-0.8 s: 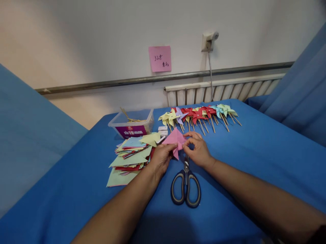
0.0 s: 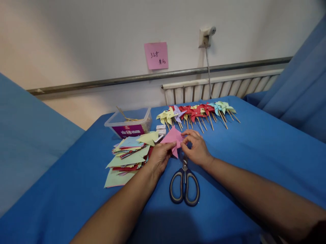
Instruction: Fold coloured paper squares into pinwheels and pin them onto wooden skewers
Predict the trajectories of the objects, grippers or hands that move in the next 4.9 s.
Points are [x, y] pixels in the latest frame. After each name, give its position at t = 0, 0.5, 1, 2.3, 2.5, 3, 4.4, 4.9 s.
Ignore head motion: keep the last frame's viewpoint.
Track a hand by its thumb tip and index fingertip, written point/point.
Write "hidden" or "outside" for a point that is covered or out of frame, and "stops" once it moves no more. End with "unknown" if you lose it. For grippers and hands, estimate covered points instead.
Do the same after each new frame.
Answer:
pink paper pinwheel: [174, 140] [174, 140] [174, 140] [181, 144] [186, 136] [182, 141] [174, 140] [176, 141]
left hand: [178, 143]/[175, 143] [180, 143]/[176, 145] [179, 143]/[176, 146] [182, 149]/[182, 144] [179, 142]/[177, 136] [181, 143]/[178, 145] [175, 142]/[173, 141] [178, 144]/[175, 145]
right hand: [183, 144]/[183, 147] [182, 145]/[183, 147] [183, 144]/[183, 147] [182, 147]/[179, 136] [187, 135]/[189, 131] [182, 140]/[184, 135] [179, 149]/[178, 148] [184, 144]/[184, 147]

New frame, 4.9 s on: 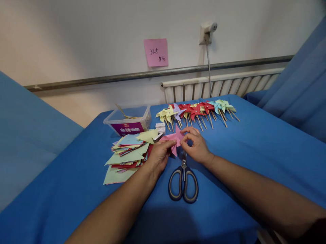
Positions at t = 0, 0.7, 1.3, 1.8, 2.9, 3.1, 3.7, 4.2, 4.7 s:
pink paper pinwheel: [175, 139] [176, 139] [175, 140] [175, 140] [184, 137] [182, 139] [179, 141] [171, 138] [172, 138]
right hand: [183, 142]/[183, 145] [182, 143]/[183, 145] [182, 143]/[183, 146] [182, 143]/[182, 142] [185, 134]/[189, 133] [183, 136]/[188, 134] [182, 138]/[186, 134] [181, 149]/[175, 140] [178, 144]/[179, 145]

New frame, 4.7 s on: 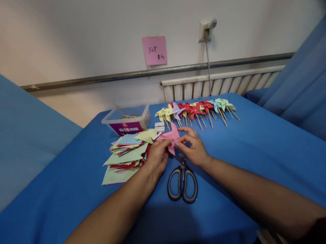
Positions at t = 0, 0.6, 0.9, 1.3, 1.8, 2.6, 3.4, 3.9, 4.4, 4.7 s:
pink paper pinwheel: [171, 138] [173, 138] [173, 138] [174, 138] [174, 138] [177, 141] [179, 141] [162, 132] [147, 131] [150, 133]
left hand: [175, 140]/[172, 141] [178, 141]/[174, 143] [178, 141]/[174, 143] [178, 142]/[175, 143] [177, 141]/[175, 143] [179, 144]/[175, 146] [180, 144]/[175, 146] [161, 133]/[157, 134] [147, 134]/[142, 133] [151, 135]/[147, 134]
right hand: [177, 144]/[178, 145] [179, 142]/[181, 145] [179, 141]/[181, 145] [178, 141]/[181, 145] [178, 141]/[180, 144] [179, 140]/[183, 135] [179, 141]/[182, 136] [185, 133]/[186, 132] [172, 146]/[167, 144] [160, 145]/[159, 140]

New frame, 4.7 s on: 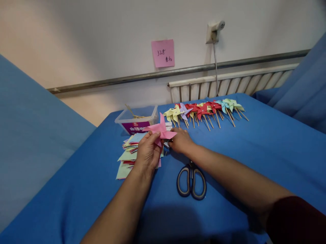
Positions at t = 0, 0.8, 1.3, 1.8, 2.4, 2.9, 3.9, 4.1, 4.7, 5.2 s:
pink paper pinwheel: [161, 131] [162, 132] [162, 132] [162, 132] [164, 133] [168, 134] [180, 141] [182, 141] [174, 137] [177, 138]
left hand: [162, 132]/[158, 131] [162, 134]/[159, 133] [163, 134]/[160, 133] [162, 134]/[159, 133] [164, 134]/[161, 135] [168, 136]/[165, 137] [179, 142]/[176, 144] [181, 143]/[178, 145] [174, 138]/[171, 140] [176, 139]/[173, 140]
right hand: [169, 143]/[167, 138] [169, 139]/[168, 138] [171, 142]/[169, 140] [168, 139]/[169, 139] [177, 142]/[179, 145] [188, 146]/[187, 146] [186, 148]/[185, 147] [186, 147]/[187, 147] [190, 141]/[189, 141] [188, 142]/[185, 142]

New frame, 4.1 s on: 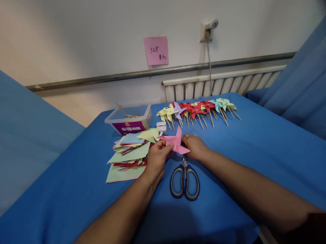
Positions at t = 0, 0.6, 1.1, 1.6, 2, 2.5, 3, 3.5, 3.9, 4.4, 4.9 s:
pink paper pinwheel: [176, 142] [168, 138] [170, 139] [167, 138] [168, 138] [170, 139] [171, 139] [173, 140] stops
left hand: [175, 144]/[171, 146] [167, 139]/[165, 141] [169, 140]/[166, 141] [167, 139]/[164, 141] [168, 140]/[165, 141] [170, 141]/[167, 142] [173, 143]/[169, 146] [175, 145]/[172, 145] [175, 145]/[172, 146] [174, 145]/[173, 142] [174, 145]/[173, 143]
right hand: [180, 148]/[181, 148] [184, 142]/[183, 141] [183, 142]/[179, 143] [184, 141]/[180, 139] [183, 139]/[183, 139] [184, 139]/[184, 140] [176, 145]/[176, 148] [177, 143]/[178, 146] [177, 143]/[177, 146] [178, 144]/[177, 146] [175, 144]/[178, 143]

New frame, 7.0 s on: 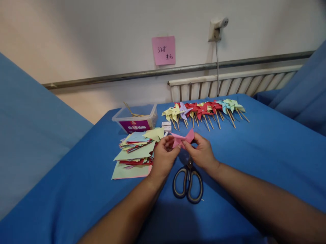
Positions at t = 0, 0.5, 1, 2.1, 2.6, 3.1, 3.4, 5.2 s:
pink paper pinwheel: [182, 140] [177, 135] [176, 134] [179, 144] [178, 145] [182, 149] [183, 151] [181, 156]
left hand: [182, 146]/[176, 139] [185, 148]/[183, 140] [183, 147]/[179, 136] [180, 145]/[180, 147] [181, 145]/[181, 145] [181, 147]/[181, 149] [183, 148]/[182, 151] [185, 151]/[183, 155]
right hand: [184, 141]/[186, 143] [185, 144]/[181, 142] [185, 148]/[176, 139] [180, 146]/[181, 140] [180, 146]/[181, 142] [194, 130]/[195, 130] [179, 122]/[178, 118] [133, 118]/[133, 117]

